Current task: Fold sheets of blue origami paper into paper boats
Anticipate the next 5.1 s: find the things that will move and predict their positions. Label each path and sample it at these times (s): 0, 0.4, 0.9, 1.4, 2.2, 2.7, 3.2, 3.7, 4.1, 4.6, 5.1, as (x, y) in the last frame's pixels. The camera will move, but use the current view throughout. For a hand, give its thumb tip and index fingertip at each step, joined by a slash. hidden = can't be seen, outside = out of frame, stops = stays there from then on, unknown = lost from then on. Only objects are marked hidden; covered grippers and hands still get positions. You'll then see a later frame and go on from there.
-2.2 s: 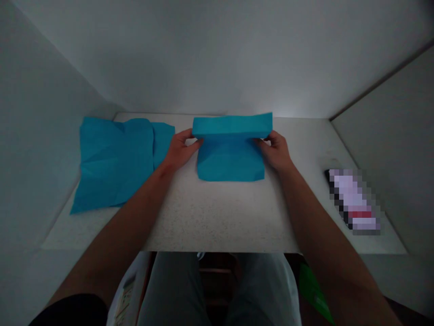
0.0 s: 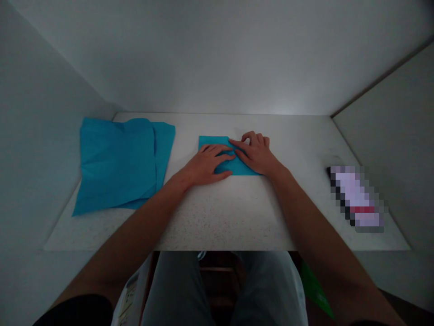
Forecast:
blue origami paper: (231, 158) (229, 158) (229, 162) (228, 164) (228, 164) (228, 159) (227, 161) (230, 163) (231, 166) (232, 150) (234, 135)
left hand: (230, 172)/(236, 159) (214, 147)/(202, 135) (214, 151)/(204, 141) (223, 155)/(213, 145) (227, 174)/(231, 158) (220, 169)/(228, 157) (217, 158)/(220, 151) (217, 169)/(210, 151) (217, 172)/(212, 157) (215, 148)/(209, 147) (212, 140)/(209, 131)
right hand: (236, 150)/(230, 140) (240, 153)/(236, 146) (237, 156)/(235, 148) (236, 160)/(235, 151) (233, 182)/(225, 154) (240, 167)/(233, 156) (241, 157)/(235, 151) (245, 161)/(247, 153) (247, 164)/(251, 158) (251, 146)/(255, 144) (257, 136)/(262, 126)

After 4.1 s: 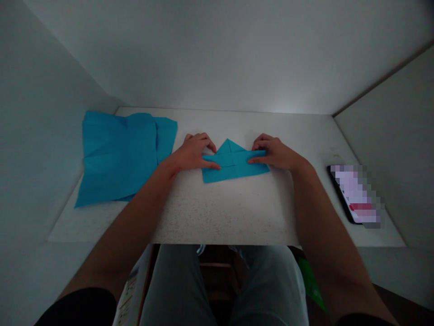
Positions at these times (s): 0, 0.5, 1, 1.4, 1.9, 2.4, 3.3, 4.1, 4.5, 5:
blue origami paper: (233, 163) (234, 147) (237, 132) (237, 149) (233, 154) (235, 156) (234, 163) (235, 163) (234, 143) (237, 137)
left hand: (219, 168)/(214, 153) (217, 144)/(211, 143) (214, 136)/(211, 128) (209, 151)/(213, 150) (214, 152)/(211, 147) (215, 155)/(211, 141) (219, 158)/(220, 154) (218, 158)/(211, 151) (215, 138)/(214, 135) (212, 145)/(216, 147)
right hand: (248, 161)/(253, 155) (253, 143)/(257, 142) (260, 133)/(264, 123) (256, 148)/(253, 146) (252, 158)/(252, 156) (249, 154)/(250, 142) (244, 158)/(240, 155) (253, 161)/(258, 154) (264, 141)/(261, 132) (264, 140)/(261, 139)

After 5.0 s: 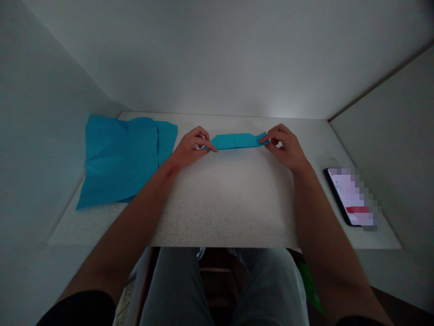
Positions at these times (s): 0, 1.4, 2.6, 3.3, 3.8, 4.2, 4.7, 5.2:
blue origami paper: (236, 141) (232, 150) (230, 142) (232, 143) (236, 142) (241, 143) (231, 151) (231, 158)
left hand: (211, 149)/(216, 150) (217, 162)/(216, 155) (210, 155)/(214, 154) (209, 149)/(212, 145) (213, 150)/(218, 141) (218, 151)/(226, 145) (220, 153)/(221, 128) (215, 156)/(219, 152)
right hand: (262, 143)/(259, 143) (252, 151)/(251, 144) (250, 150)/(249, 144) (246, 151)/(246, 136) (250, 142)/(253, 131) (240, 143)/(244, 129) (237, 148)/(233, 129) (240, 165)/(235, 155)

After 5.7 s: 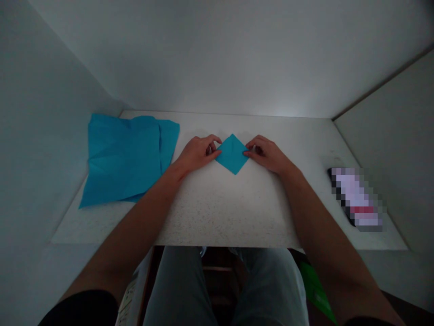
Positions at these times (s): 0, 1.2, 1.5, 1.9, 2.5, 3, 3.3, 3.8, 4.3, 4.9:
blue origami paper: (233, 154) (233, 157) (233, 157) (238, 150) (236, 138) (235, 137) (237, 142) (231, 146) (230, 152) (233, 149)
left hand: (219, 152)/(221, 146) (226, 162)/(228, 154) (224, 159)/(220, 147) (224, 153)/(217, 143) (219, 145)/(221, 145) (220, 146)/(220, 147) (222, 147)/(218, 145) (229, 147)/(221, 154) (226, 148)/(230, 139) (226, 143)/(227, 136)
right hand: (244, 152)/(243, 149) (242, 160)/(240, 149) (242, 157)/(246, 153) (247, 147)/(250, 144) (248, 143)/(252, 136) (248, 147)/(249, 145) (248, 145)/(251, 133) (239, 153)/(238, 147) (241, 151)/(240, 138) (240, 155)/(240, 126)

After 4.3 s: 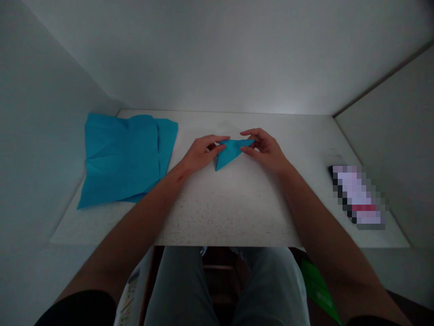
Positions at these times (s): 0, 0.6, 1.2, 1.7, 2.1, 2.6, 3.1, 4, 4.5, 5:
blue origami paper: (230, 150) (233, 147) (248, 158) (244, 152) (237, 158) (235, 156) (232, 150) (232, 140) (229, 145) (229, 155)
left hand: (226, 146)/(229, 138) (226, 142)/(226, 135) (236, 163)/(243, 151) (228, 162)/(240, 140) (228, 165)/(242, 135) (228, 164)/(241, 139) (235, 163)/(231, 134) (236, 161)/(231, 125) (230, 148)/(234, 141) (231, 142)/(231, 148)
right hand: (240, 150)/(239, 136) (240, 154)/(240, 124) (234, 159)/(232, 144) (238, 152)/(236, 138) (236, 157)/(234, 135) (236, 153)/(236, 131) (231, 163)/(237, 153) (240, 146)/(245, 131) (238, 151)/(237, 142) (239, 149)/(243, 152)

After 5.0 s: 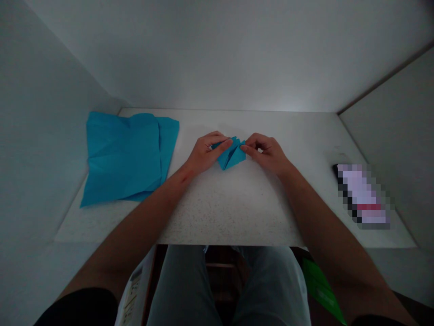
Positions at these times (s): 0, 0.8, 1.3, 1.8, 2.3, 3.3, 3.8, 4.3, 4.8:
blue origami paper: (231, 153) (234, 135) (236, 137) (231, 137) (242, 136) (351, 143) stops
blue origami paper: (122, 158) (122, 158) (122, 158) (122, 158) (122, 158) (122, 158) (105, 161) (305, 175) (222, 177)
left hand: (233, 140)/(232, 146) (229, 137)/(222, 137) (215, 123)/(215, 136) (205, 118)/(209, 131) (195, 117)/(203, 117) (233, 153)/(232, 156) unknown
right hand: (241, 147)/(246, 150) (264, 127)/(264, 129) (253, 134)/(247, 150) (250, 140)/(251, 134) (267, 144)/(265, 147) (147, 183)/(146, 168) (110, 143)/(117, 141) (394, 48)/(385, 47) (252, 133)/(251, 120)

